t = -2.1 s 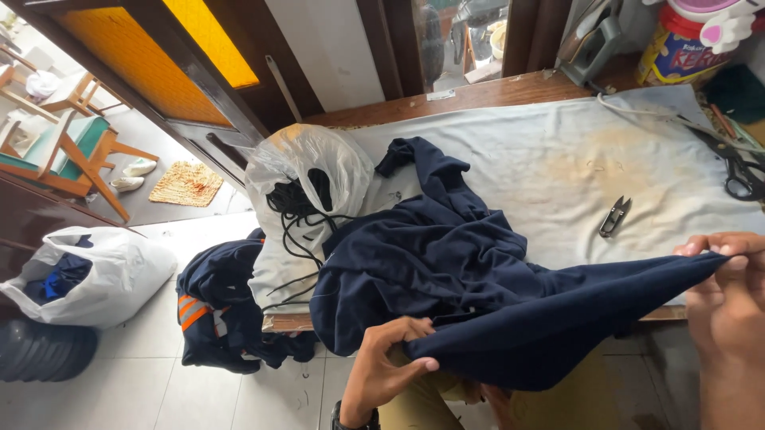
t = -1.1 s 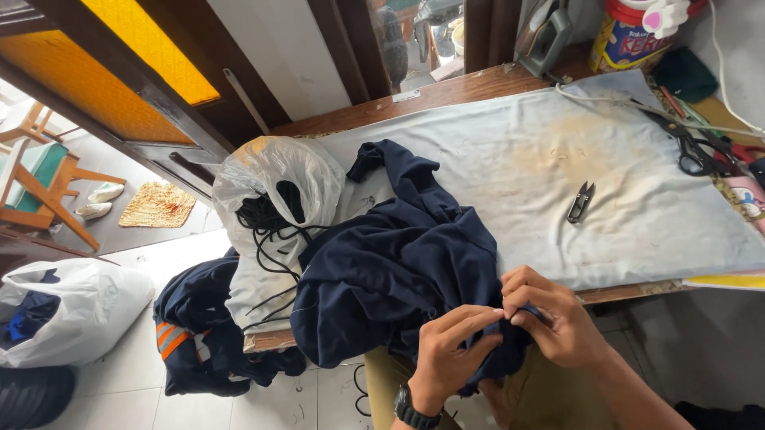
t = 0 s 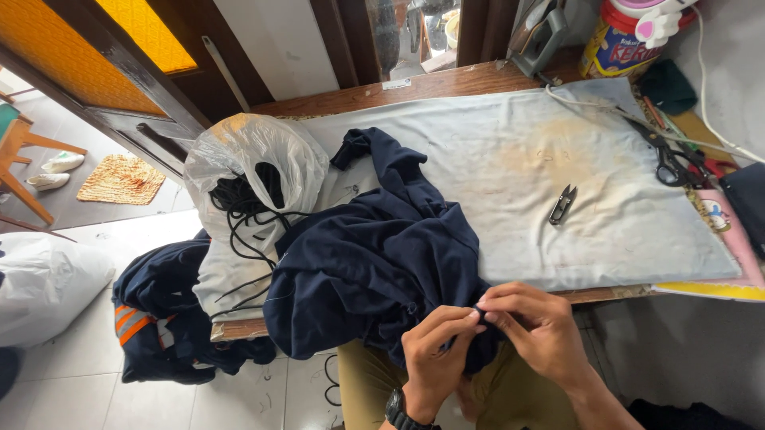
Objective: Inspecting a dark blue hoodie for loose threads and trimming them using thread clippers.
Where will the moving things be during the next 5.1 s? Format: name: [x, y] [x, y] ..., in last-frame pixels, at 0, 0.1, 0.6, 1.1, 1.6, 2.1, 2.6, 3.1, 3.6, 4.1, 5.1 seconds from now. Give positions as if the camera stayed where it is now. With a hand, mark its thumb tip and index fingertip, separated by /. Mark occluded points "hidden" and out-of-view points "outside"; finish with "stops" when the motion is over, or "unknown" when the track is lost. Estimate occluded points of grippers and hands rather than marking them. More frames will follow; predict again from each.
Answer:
dark blue hoodie: [385, 257] [382, 258] [382, 258] [377, 259] [375, 260] [371, 263] [373, 263] [372, 265] [379, 260] [368, 251] [373, 256]
left hand: [479, 319]/[480, 320] [478, 319]/[473, 319] [480, 318]/[480, 325] [483, 326]/[490, 326] [475, 333]/[484, 318] [478, 329]/[481, 319] [492, 327]/[487, 316] [495, 332]/[493, 314] [445, 301]/[453, 275] [426, 272]/[430, 267] [471, 303]/[471, 303]
right hand: [486, 312]/[481, 312] [483, 320]/[478, 316] [486, 330]/[488, 315] [490, 319]/[486, 310] [483, 327]/[477, 302] [492, 320]/[483, 308] [522, 310]/[504, 310] [553, 316]/[541, 322] [574, 265]/[561, 261] [510, 283]/[514, 273] [488, 313]/[485, 305]

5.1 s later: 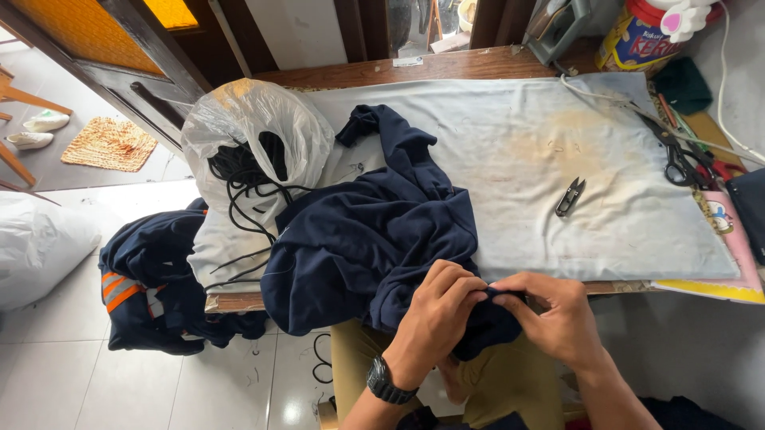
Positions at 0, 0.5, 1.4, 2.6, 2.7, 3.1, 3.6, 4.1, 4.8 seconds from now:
left hand: [483, 287]/[482, 288] [502, 305]/[478, 296] [482, 302]/[481, 299] [478, 308]/[474, 296] [466, 303]/[463, 305] [472, 308]/[470, 308] [457, 299]/[454, 306] [484, 316]/[477, 314] [481, 312]/[477, 310]
right hand: [496, 299]/[493, 290] [491, 312]/[484, 305] [495, 308]/[487, 295] [489, 313]/[487, 305] [498, 304]/[499, 304] [485, 317]/[483, 309] [499, 311]/[492, 299] [491, 312]/[489, 308] [488, 312]/[484, 305]

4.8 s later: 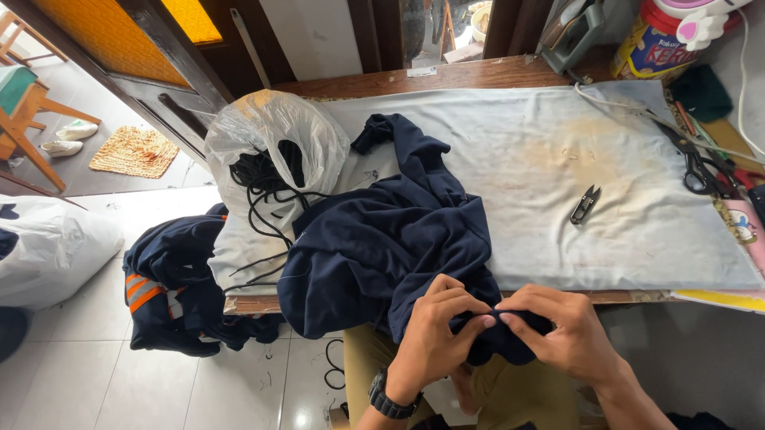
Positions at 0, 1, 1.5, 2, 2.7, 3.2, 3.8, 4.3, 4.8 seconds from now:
left hand: [495, 318]/[491, 316] [479, 309]/[477, 287] [484, 310]/[480, 311] [490, 319]/[481, 325] [496, 322]/[488, 328] [491, 323]/[487, 320] [486, 320]/[484, 325] [478, 318]/[473, 324] [479, 318]/[471, 322]
right hand: [502, 318]/[498, 311] [509, 307]/[504, 302] [510, 304]/[506, 302] [501, 316]/[499, 311] [493, 339]/[490, 321] [503, 322]/[500, 318] [496, 331]/[488, 317] [500, 324]/[494, 317] [491, 319]/[487, 319]

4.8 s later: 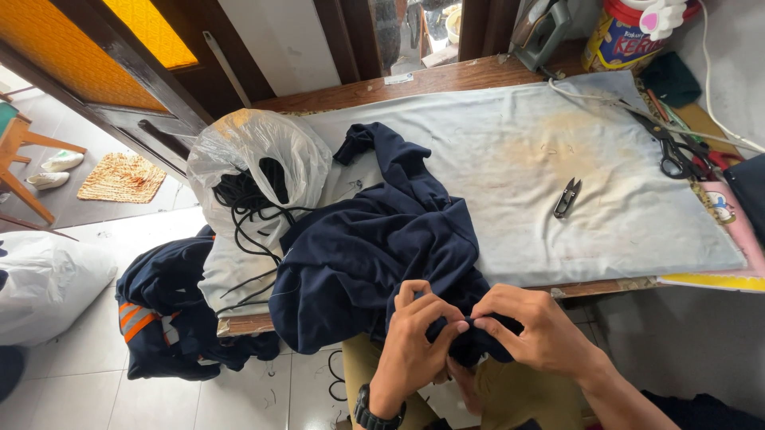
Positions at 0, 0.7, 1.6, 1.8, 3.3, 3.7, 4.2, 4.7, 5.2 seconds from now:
left hand: [465, 322]/[457, 326] [470, 313]/[465, 317] [464, 311]/[466, 317] [463, 322]/[459, 308] [468, 313]/[466, 293] [458, 297]/[448, 259] [479, 311]/[480, 301] [476, 318]/[479, 330] [484, 332]/[483, 342]
right hand: [476, 322]/[473, 322] [468, 320]/[473, 316] [478, 322]/[473, 316] [485, 313]/[479, 321] [492, 321]/[490, 324] [501, 311]/[500, 315] [486, 324]/[486, 314] [490, 336]/[489, 328] [496, 329]/[491, 330]

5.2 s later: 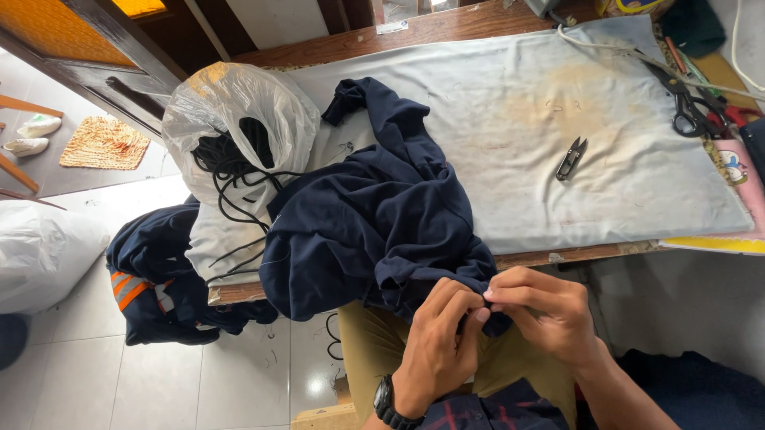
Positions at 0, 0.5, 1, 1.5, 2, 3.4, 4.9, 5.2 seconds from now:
left hand: [482, 305]/[480, 315] [485, 306]/[483, 316] [491, 312]/[488, 303] [488, 315]/[505, 307] [485, 327]/[488, 323] [468, 306]/[465, 311] [462, 287]/[467, 277] [472, 286]/[470, 280]
right hand: [494, 301]/[489, 302] [493, 303]/[476, 290] [507, 295]/[503, 303] [491, 299]/[485, 294] [493, 301]/[489, 308] [476, 295]/[473, 291] [491, 285]/[503, 289] [488, 297]/[497, 283]

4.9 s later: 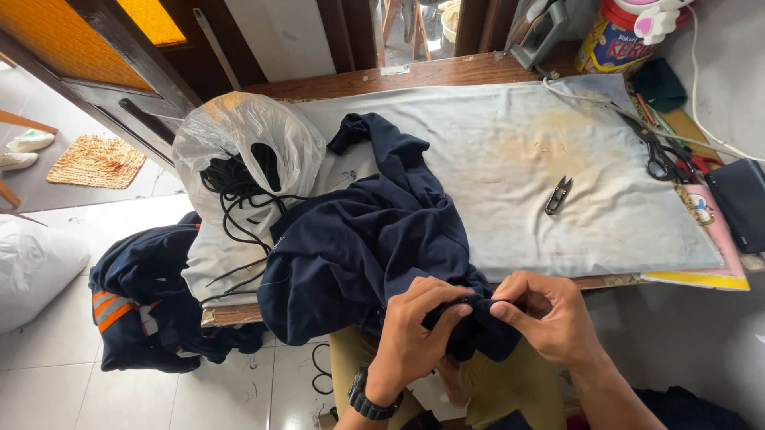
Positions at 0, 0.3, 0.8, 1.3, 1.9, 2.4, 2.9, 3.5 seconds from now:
left hand: [468, 306]/[473, 297] [477, 305]/[476, 299] [488, 313]/[483, 310] [468, 308]/[465, 317] [339, 272]/[342, 287] [417, 274]/[417, 294] [259, 248]/[267, 251] [425, 263]/[427, 277]
right hand: [494, 306]/[505, 310] [490, 318]/[498, 305] [494, 321]/[487, 312] [476, 333]/[482, 316] [565, 278]/[558, 293] [483, 301]/[481, 273] [587, 295]/[587, 262] [546, 293]/[542, 261]

